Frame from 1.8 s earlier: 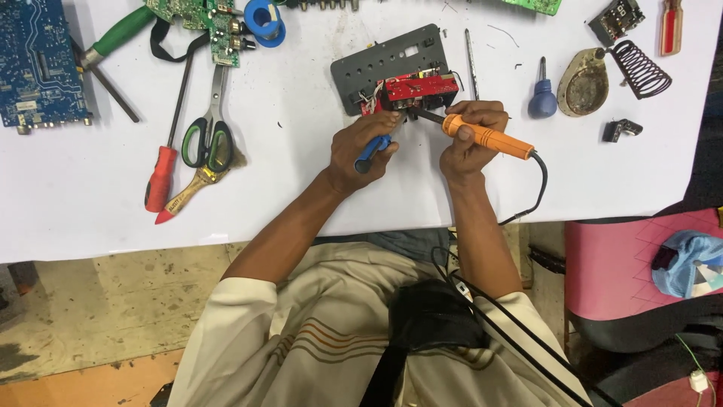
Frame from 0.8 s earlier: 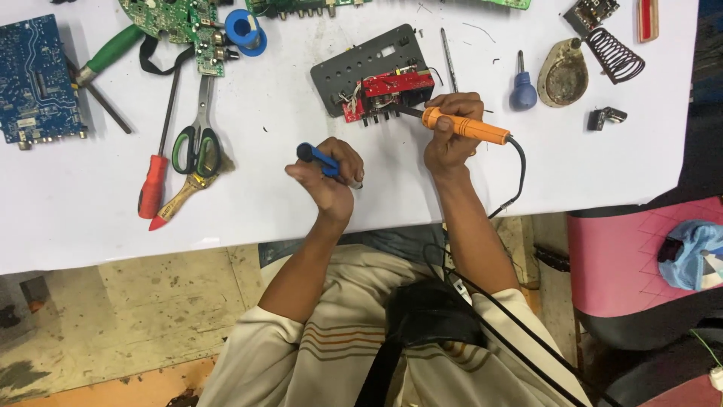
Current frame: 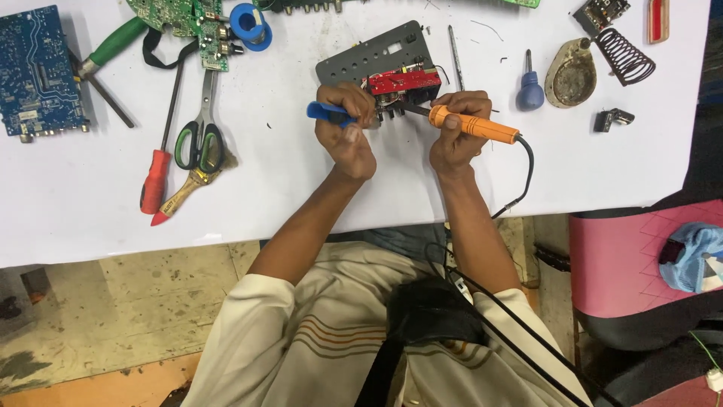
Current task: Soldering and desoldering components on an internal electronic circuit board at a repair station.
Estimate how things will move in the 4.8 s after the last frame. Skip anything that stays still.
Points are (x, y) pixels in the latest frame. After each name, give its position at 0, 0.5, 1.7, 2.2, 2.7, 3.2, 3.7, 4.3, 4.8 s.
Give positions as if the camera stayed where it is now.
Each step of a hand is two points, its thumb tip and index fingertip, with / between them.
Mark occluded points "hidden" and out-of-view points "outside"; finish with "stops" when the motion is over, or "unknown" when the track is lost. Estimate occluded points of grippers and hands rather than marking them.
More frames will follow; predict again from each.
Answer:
orange soldering iron: (465, 123) (466, 124) (464, 128) (464, 127) (460, 127) (462, 125) (464, 125) (448, 139) (441, 131)
blue and silver desoldering pump: (346, 116) (363, 122) (360, 147) (367, 141) (368, 140) (360, 136) (354, 138) (340, 136) (341, 136)
left hand: (355, 121)/(354, 111) (382, 126)/(375, 128) (376, 151)/(371, 134) (381, 144)/(376, 130) (382, 142)/(377, 130) (374, 132)/(371, 124) (368, 141)/(365, 128) (348, 134)/(351, 124) (353, 133)/(352, 124)
right hand: (455, 117)/(453, 110) (456, 118)/(454, 111) (453, 123)/(452, 115) (453, 121)/(453, 112) (445, 124)/(449, 114) (449, 118)/(451, 111) (452, 121)/(454, 112) (433, 137)/(435, 124) (424, 125)/(431, 117)

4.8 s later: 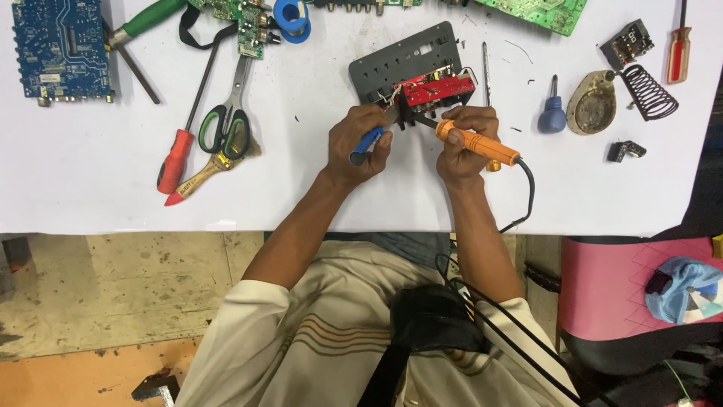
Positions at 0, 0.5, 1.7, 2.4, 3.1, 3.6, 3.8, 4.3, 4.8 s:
orange soldering iron: (470, 140) (474, 145) (473, 142) (474, 140) (498, 140) (500, 137) (500, 132) stops
blue and silver desoldering pump: (374, 133) (372, 133) (340, 127) (368, 100) (398, 131) (405, 135) (413, 130) (400, 134) (398, 126)
left hand: (387, 132)/(386, 123) (386, 132)/(386, 123) (330, 122)/(346, 135) (377, 89)/(381, 99) (415, 131)/(409, 122) (422, 135)/(417, 126) (430, 132)/(422, 121) (413, 136)/(412, 124) (418, 128)/(407, 116)
right hand: (456, 133)/(460, 125) (462, 139)/(463, 130) (461, 137)/(461, 128) (463, 133)/(462, 124) (490, 130)/(488, 127) (492, 124)/(488, 123) (492, 116)/(491, 118) stops

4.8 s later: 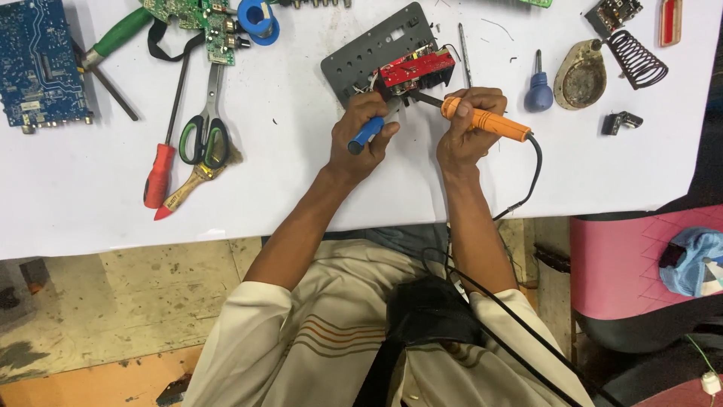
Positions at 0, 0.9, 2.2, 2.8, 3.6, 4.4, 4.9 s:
orange soldering iron: (477, 118) (477, 119) (477, 120) (502, 125) (489, 129) (485, 131) (485, 134)
blue and silver desoldering pump: (375, 124) (378, 135) (374, 125) (353, 141) (311, 140) (298, 135) (325, 103)
left hand: (394, 124)/(383, 113) (398, 140)/(389, 122) (390, 123)/(384, 111) (365, 145)/(365, 132) (261, 138)/(331, 145) (259, 104)/(308, 142) (323, 107)/(318, 89)
right hand: (466, 103)/(468, 105) (466, 105)/(467, 105) (465, 105)/(467, 107) (504, 116)/(492, 111) (496, 123)/(476, 117) (488, 124)/(473, 118) (484, 123)/(471, 120)

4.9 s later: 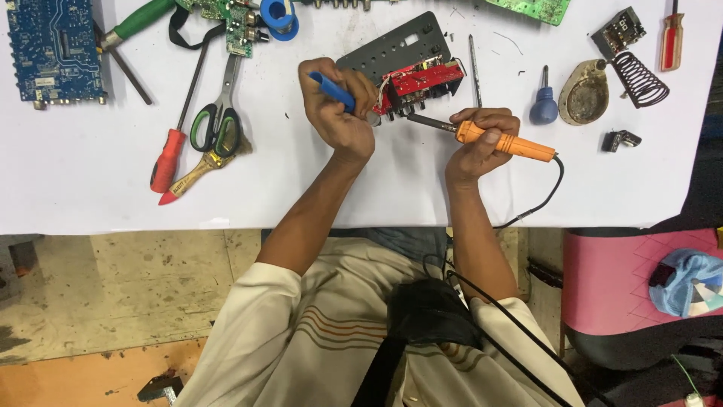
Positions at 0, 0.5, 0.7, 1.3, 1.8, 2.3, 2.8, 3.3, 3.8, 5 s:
orange soldering iron: (495, 140) (484, 143) (459, 147) (450, 150) (443, 148) (437, 147) (442, 147) (443, 141) (445, 142) (485, 127)
blue and silver desoldering pump: (346, 98) (343, 94) (347, 99) (361, 104) (352, 126) (347, 127) (351, 128) (354, 122) (356, 122) (401, 144)
left hand: (343, 101)/(340, 83) (330, 99)/(337, 71) (358, 96)/(351, 91) (375, 94)/(371, 95) (368, 117)/(365, 116) (358, 120)/(358, 120) (364, 118)/(363, 118) (379, 118)/(364, 112) (387, 127)/(369, 99) (431, 137)/(426, 125)
right hand: (495, 129)/(481, 126) (482, 136)/(471, 128) (449, 139)/(447, 128) (434, 144)/(438, 132) (423, 144)/(430, 129) (416, 141)/(424, 130) (422, 139)/(430, 127) (424, 136)/(431, 126) (424, 139)/(433, 125) (473, 113)/(472, 113)

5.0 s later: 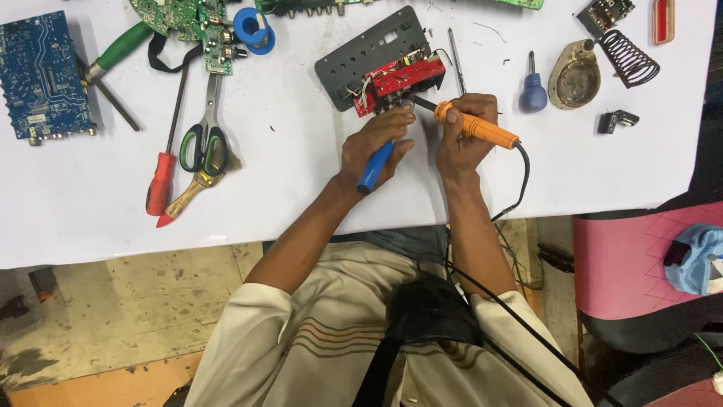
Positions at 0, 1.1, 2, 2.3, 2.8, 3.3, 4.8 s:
blue and silver desoldering pump: (384, 149) (352, 133) (349, 153) (349, 123) (383, 112) (384, 128) (380, 105)
left hand: (414, 139)/(408, 128) (345, 121)/(363, 98) (339, 148)/(312, 125) (359, 96)/(347, 120) (399, 83)/(392, 108) (418, 140)/(405, 113) (391, 106)/(392, 94)
right hand: (455, 111)/(456, 109) (454, 118)/(456, 112) (455, 120)/(452, 113) (474, 117)/(468, 111) (472, 111)/(469, 109) (457, 101)/(460, 101) (456, 111)/(458, 109)

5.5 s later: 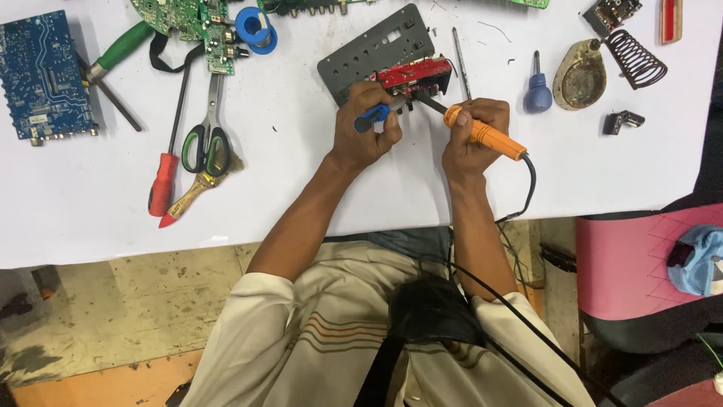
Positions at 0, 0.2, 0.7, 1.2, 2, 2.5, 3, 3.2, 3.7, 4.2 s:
orange soldering iron: (478, 130) (478, 128) (478, 129) (478, 130) (500, 135) (714, 197) outside outside (690, 119) (663, 120)
blue and silver desoldering pump: (381, 112) (385, 122) (387, 123) (386, 124) (372, 124) (289, 153) (274, 116) (271, 114) (261, 99) (285, 92)
left hand: (393, 113)/(389, 100) (398, 124)/(394, 110) (398, 123)/(393, 110) (397, 124)/(392, 112) (382, 129)/(379, 115) (292, 152)/(289, 136) (281, 117)/(273, 99) (278, 115)/(269, 96) (266, 107)/(260, 92) (291, 112)/(292, 98)
right hand: (464, 111)/(465, 114) (466, 111)/(466, 115) (465, 111)/(465, 116) (466, 112)/(467, 117) (493, 122)/(484, 119) outside/(713, 175) outside outside (689, 95)/(684, 95) (562, 141)/(570, 132)

